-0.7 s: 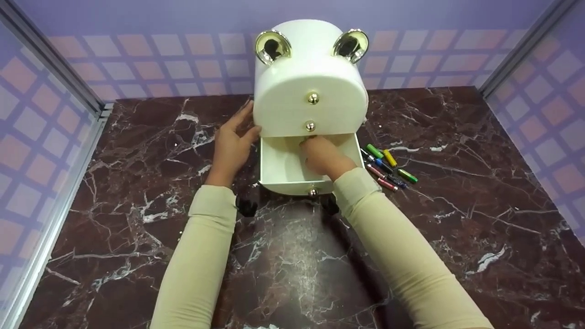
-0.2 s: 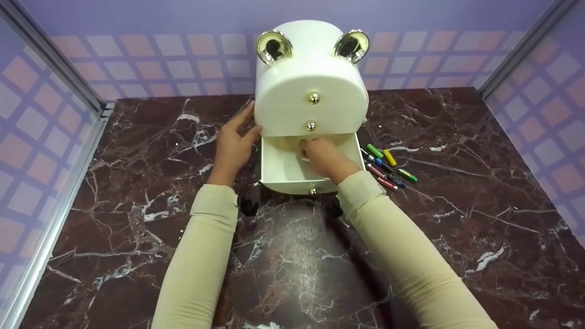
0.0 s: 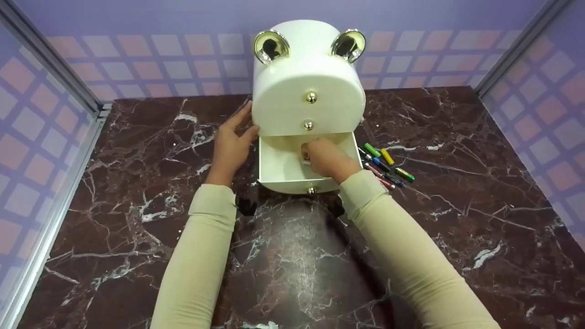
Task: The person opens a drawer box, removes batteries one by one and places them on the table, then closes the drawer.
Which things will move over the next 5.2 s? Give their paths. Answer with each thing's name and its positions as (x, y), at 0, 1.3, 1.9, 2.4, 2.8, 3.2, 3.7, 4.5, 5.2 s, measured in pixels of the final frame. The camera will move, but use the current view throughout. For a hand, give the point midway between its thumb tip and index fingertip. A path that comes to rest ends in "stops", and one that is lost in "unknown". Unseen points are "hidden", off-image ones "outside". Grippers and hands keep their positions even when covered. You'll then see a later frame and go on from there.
light blue battery: hidden (330, 158) (353, 165) (369, 174) (379, 182) (385, 190) (385, 194) (389, 194) (392, 195)
right hand: (309, 157) (326, 154) (350, 162) (367, 172) (377, 179) (381, 189) (385, 192) (378, 188) (333, 194)

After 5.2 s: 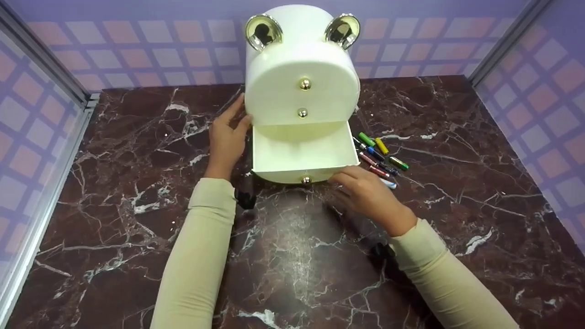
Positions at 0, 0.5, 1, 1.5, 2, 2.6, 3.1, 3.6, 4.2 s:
white drawer with gold knob: (304, 158) (304, 158) (304, 157) (303, 151) (300, 142) (297, 131) stops
right hand: (327, 183) (304, 184) (301, 181) (303, 170) (300, 153) (299, 139) (298, 136) (299, 137) (308, 133)

